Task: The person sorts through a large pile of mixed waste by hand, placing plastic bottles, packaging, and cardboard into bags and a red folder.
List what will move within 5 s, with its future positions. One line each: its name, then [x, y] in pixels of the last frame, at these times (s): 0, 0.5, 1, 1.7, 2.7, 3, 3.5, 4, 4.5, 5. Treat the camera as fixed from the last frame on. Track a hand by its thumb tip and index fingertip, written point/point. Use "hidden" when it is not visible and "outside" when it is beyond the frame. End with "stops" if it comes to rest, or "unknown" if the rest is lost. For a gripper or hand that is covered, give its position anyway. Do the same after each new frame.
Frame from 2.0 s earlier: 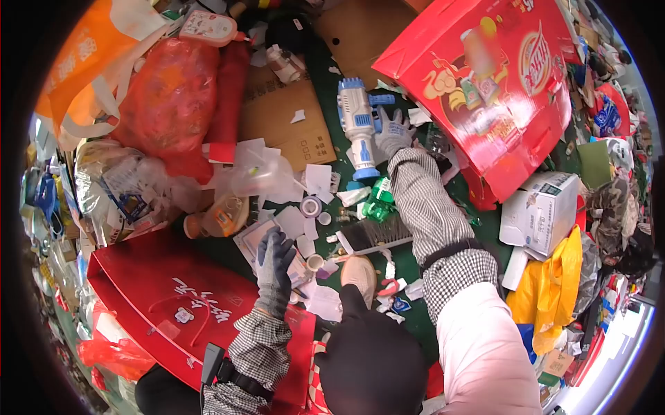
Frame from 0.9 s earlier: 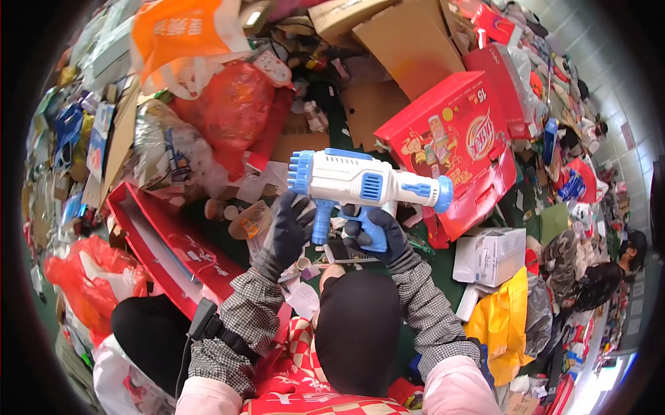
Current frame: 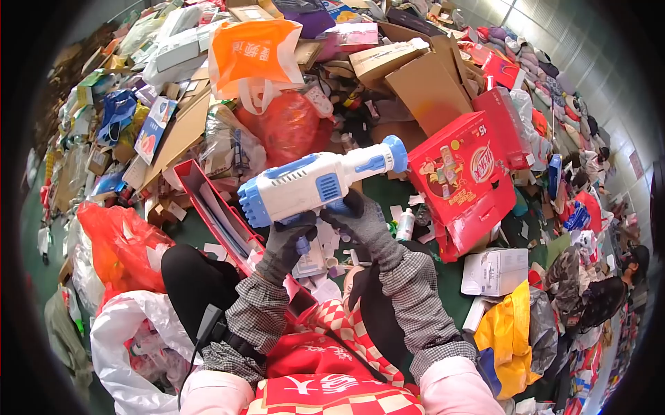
white and blue toy bubble gun: [315, 185] [329, 208] [324, 205] [360, 208] [337, 220] [337, 242] [312, 195] [324, 200] [332, 206] [308, 225]
left hand: [308, 225]/[306, 211] [319, 245]/[313, 230] [313, 227]/[305, 208] [326, 254]/[311, 212] [314, 253]/[312, 196] [323, 279]/[322, 220] [299, 216]/[294, 203] [296, 220]/[295, 206] [302, 224]/[303, 205] [288, 210]/[299, 204]
right hand: [328, 212]/[334, 195] [375, 187]/[355, 184] [346, 210]/[340, 186] [384, 209]/[364, 205] [366, 208]/[350, 191] [354, 208]/[332, 211] [341, 237]/[331, 218] [338, 235]/[324, 228] [326, 255]/[324, 235] [328, 243]/[333, 222]

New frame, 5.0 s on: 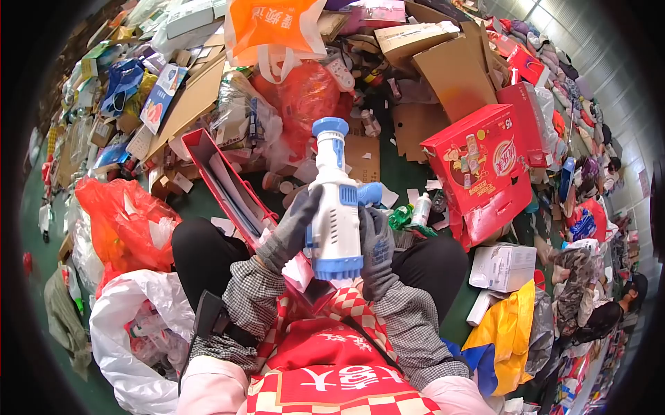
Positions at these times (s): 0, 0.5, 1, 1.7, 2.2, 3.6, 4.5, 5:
white and blue toy bubble gun: [336, 210] [330, 212] [335, 117] [165, 412] [121, 370] outside outside hidden
left hand: [316, 192]/[327, 186] [317, 216]/[316, 195] [176, 341]/[140, 326] outside outside outside unknown
right hand: [355, 230]/[362, 207] [353, 237]/[356, 215] [324, 214]/[316, 199] outside outside outside outside [374, 253]/[359, 231]

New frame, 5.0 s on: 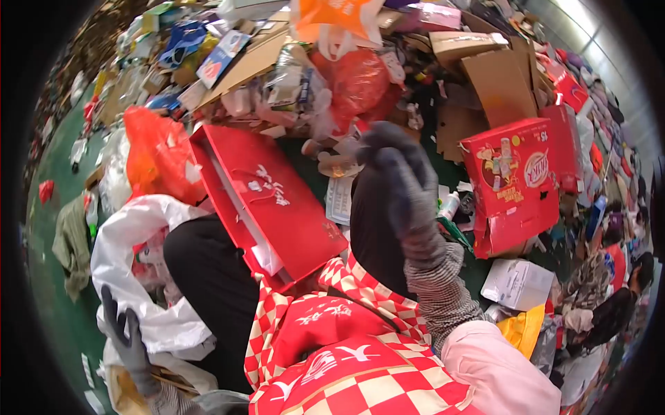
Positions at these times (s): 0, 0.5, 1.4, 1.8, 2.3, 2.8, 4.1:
flattened brown cardboard box: hidden [395, 142] [395, 142] [406, 130] [457, 124] [474, 121] [514, 215]
red paper gift bag holding papers: [265, 202] [272, 203] [298, 156] [291, 160] [294, 164] [302, 163] [302, 163]
left hand: [128, 315]/[107, 293] [214, 180]/[194, 184] [273, 121]/[268, 99] [274, 108]/[266, 95] [311, 99]/[303, 95] [411, 138]/[430, 147] [393, 139]/[401, 146]
right hand: [385, 163]/[376, 143] [402, 250]/[402, 249] [405, 163]/[414, 171] [418, 144]/[418, 148] [492, 134]/[490, 141] [460, 167]/[475, 166] [545, 290]/[543, 271]

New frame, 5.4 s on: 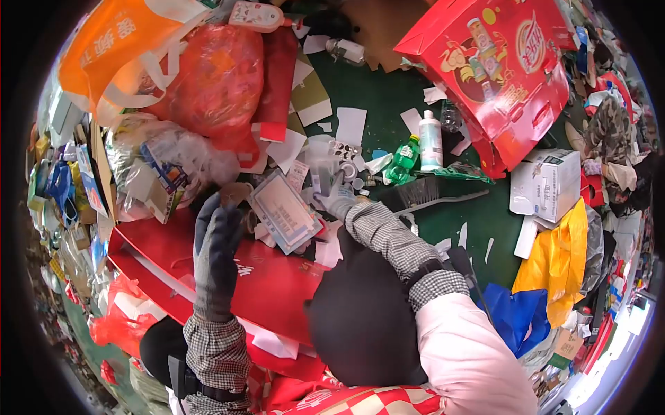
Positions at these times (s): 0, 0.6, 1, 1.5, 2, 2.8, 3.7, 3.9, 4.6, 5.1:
clear plastic cup with lid: [324, 171] [270, 170] [268, 169] [298, 184] [281, 176] [229, 176] outside outside hidden hidden
white plastic bottle with teal label: [430, 142] [430, 142] [430, 142] [430, 142] [421, 132] [358, 158] [155, 183] [155, 167] [122, 231] outside
green plastic soda bottle: [403, 161] [403, 161] [403, 161] [403, 161] [393, 160] [373, 133] hidden hidden hidden hidden
small glass jar with tan interior: hidden [339, 185] [332, 181] [320, 174] hidden hidden hidden hidden hidden hidden
left hand: [219, 215]/[221, 196] [293, 188]/[267, 172] [290, 187]/[263, 170] [291, 192]/[298, 181] [259, 176]/[278, 167] [196, 183]/[238, 153] outside outside outside outside
right hand: [316, 194]/[344, 169] [343, 173]/[339, 157] [332, 195]/[331, 176] [320, 182]/[322, 156] [406, 141]/[437, 136] [359, 171]/[365, 147] [162, 208]/[157, 168] [178, 206]/[171, 164] [171, 275]/[169, 245] outside

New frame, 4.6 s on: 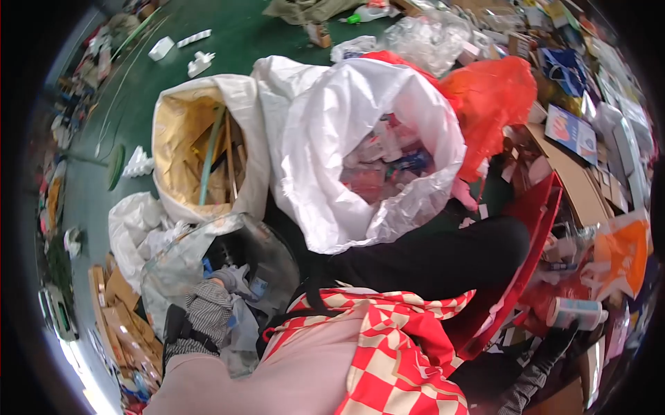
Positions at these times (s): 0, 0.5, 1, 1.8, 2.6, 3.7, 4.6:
white plastic bottle with teal label: [577, 313] [528, 189] hidden hidden hidden hidden hidden
small glass jar with tan interior: hidden hidden hidden hidden [556, 335] outside outside
white woven sack of bottles: [369, 154] [383, 155] [396, 109] [593, 263] hidden hidden hidden
left hand: [257, 294]/[254, 265] [331, 125]/[315, 109] [353, 44]/[341, 45] [591, 266]/[602, 245] [585, 261]/[591, 253] [576, 245]/[581, 241] [502, 344]/[514, 338]
right hand: [547, 303]/[551, 300] [523, 215]/[535, 193] [586, 337]/[591, 325] [494, 277]/[510, 271] [554, 352]/[556, 333] outside outside

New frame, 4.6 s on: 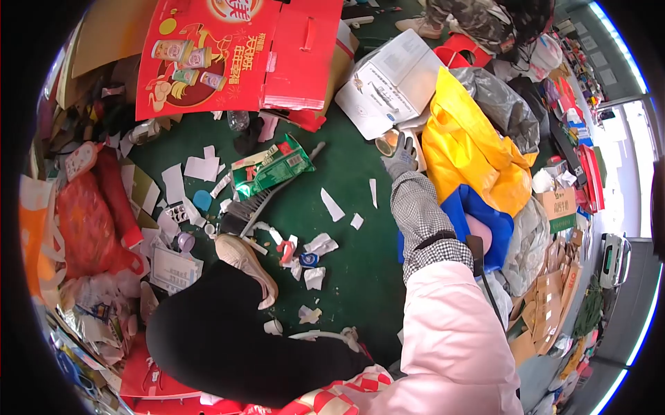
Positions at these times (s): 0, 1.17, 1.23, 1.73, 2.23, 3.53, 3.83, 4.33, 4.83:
small glass jar with tan interior: [388, 143] [483, 247] [482, 248] [484, 248] hidden hidden hidden hidden hidden
small purple jar: [185, 242] [185, 242] [185, 242] [185, 242] [185, 242] [144, 284] [93, 335] hidden hidden
left hand: [164, 373]/[147, 364] [169, 362]/[155, 351] [168, 365]/[154, 354] [163, 386]/[150, 377] outside unknown
right hand: [381, 161]/[404, 134] [490, 254]/[483, 242] [494, 251]/[478, 242] [500, 251]/[485, 242] [456, 249]/[457, 244] [144, 302]/[131, 274] [107, 381]/[74, 330] [477, 255]/[478, 251] [319, 248]/[338, 226]

